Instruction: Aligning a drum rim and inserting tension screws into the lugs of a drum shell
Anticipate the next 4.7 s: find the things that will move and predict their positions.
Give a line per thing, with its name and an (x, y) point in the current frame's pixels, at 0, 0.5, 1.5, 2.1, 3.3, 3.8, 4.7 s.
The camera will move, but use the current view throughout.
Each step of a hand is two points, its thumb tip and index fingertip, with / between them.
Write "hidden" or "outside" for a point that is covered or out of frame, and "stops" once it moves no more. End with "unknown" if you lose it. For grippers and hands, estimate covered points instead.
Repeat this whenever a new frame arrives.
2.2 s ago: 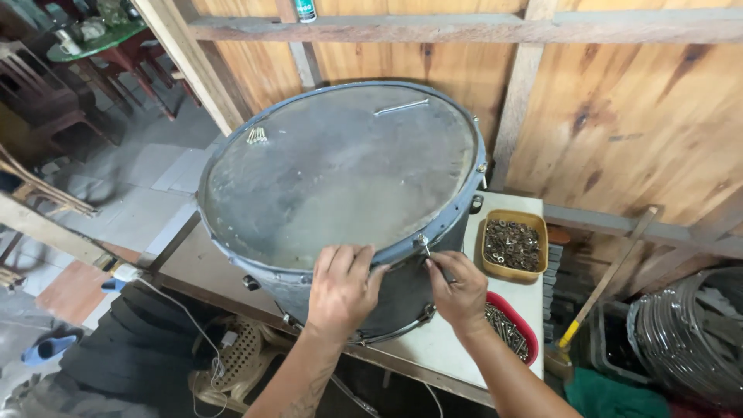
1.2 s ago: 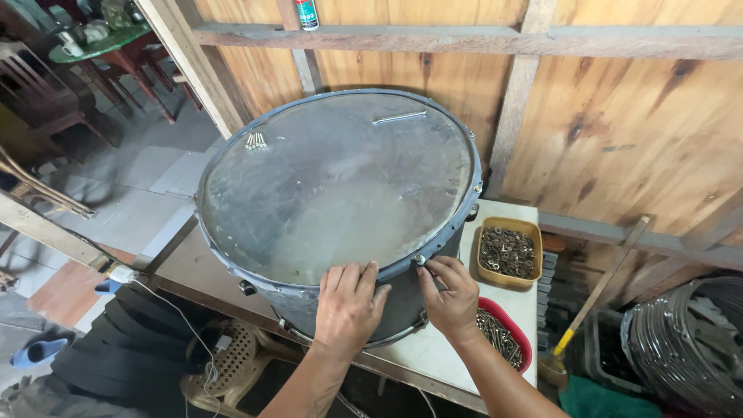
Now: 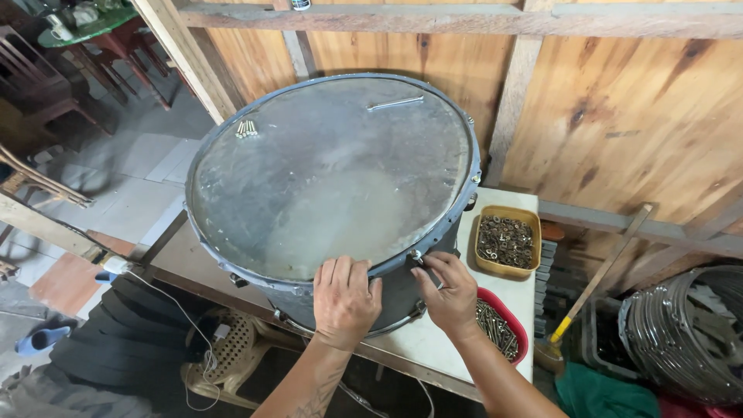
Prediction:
left hand: (374, 277)/(368, 266) (372, 276)/(368, 265) (378, 276)/(365, 261) (380, 282)/(368, 262) (297, 274)/(308, 297) (300, 276)/(308, 300) (299, 269)/(317, 294)

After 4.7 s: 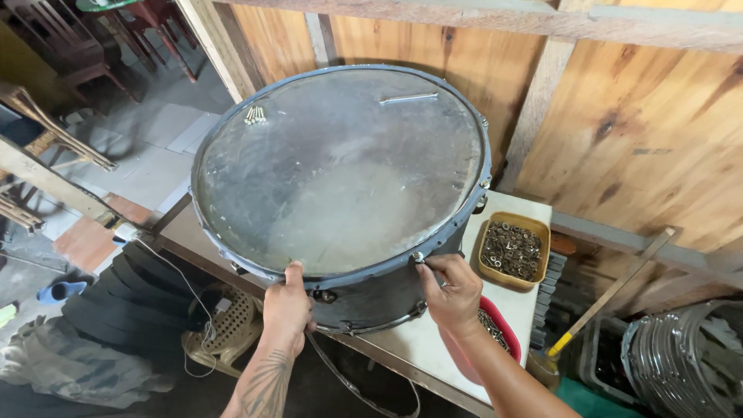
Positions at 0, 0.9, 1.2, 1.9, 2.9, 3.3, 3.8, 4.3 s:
blue drum rim with drumhead: (340, 174) (346, 170) (344, 170) (344, 170) (353, 168) stops
silver tension screw: (485, 183) (485, 183) (485, 183) (493, 179) (515, 157) (529, 139) stops
left hand: (292, 261)/(308, 287) (302, 259)/(308, 276) (297, 282)/(277, 295) (353, 277)/(306, 251) (381, 280)/(350, 269) (297, 257)/(245, 274) (311, 261)/(327, 286) (314, 264)/(318, 282)
right hand: (420, 265)/(425, 264) (445, 261)/(445, 251) (469, 229)/(470, 223) (484, 207)/(491, 189) (489, 199)/(495, 187) (475, 227)/(465, 246) (444, 214)/(453, 243) (447, 219)/(459, 243)

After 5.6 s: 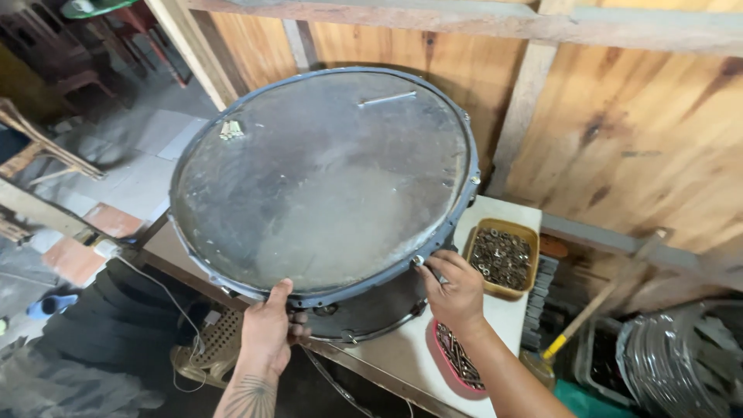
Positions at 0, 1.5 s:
blue drum rim with drumhead: (324, 183) (306, 193)
silver tension screw: (420, 262) (374, 285)
left hand: (288, 281)/(294, 300) (255, 192)/(235, 230)
right hand: (420, 265)/(422, 259) (391, 252)/(390, 257)

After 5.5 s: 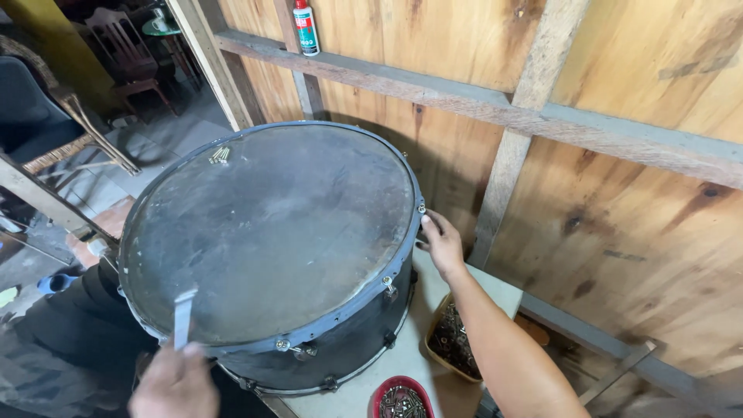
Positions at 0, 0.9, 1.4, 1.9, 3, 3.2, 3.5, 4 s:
small silver wrench: (182, 322) (381, 201) (400, 207) (405, 182) (388, 222) (389, 222) (388, 221) (381, 217)
left hand: (215, 333)/(204, 309) (368, 231)/(365, 230) (393, 221)/(387, 225) (390, 209)/(385, 207) (378, 253)/(375, 260) stops
right hand: (424, 220)/(421, 209) (401, 222)/(421, 215) (406, 225)/(438, 221) (403, 223)/(436, 220) (428, 224)/(426, 212) (419, 218)/(414, 208) (421, 220)/(418, 211) (425, 220)/(422, 213)

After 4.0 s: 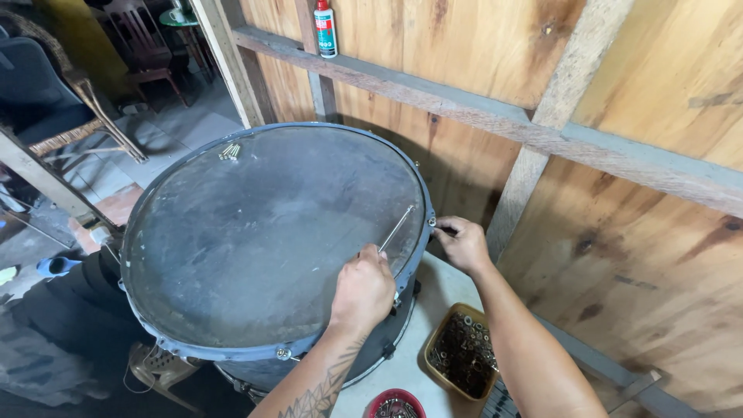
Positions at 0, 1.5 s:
left hand: (384, 258)/(380, 267) (379, 258)/(376, 251)

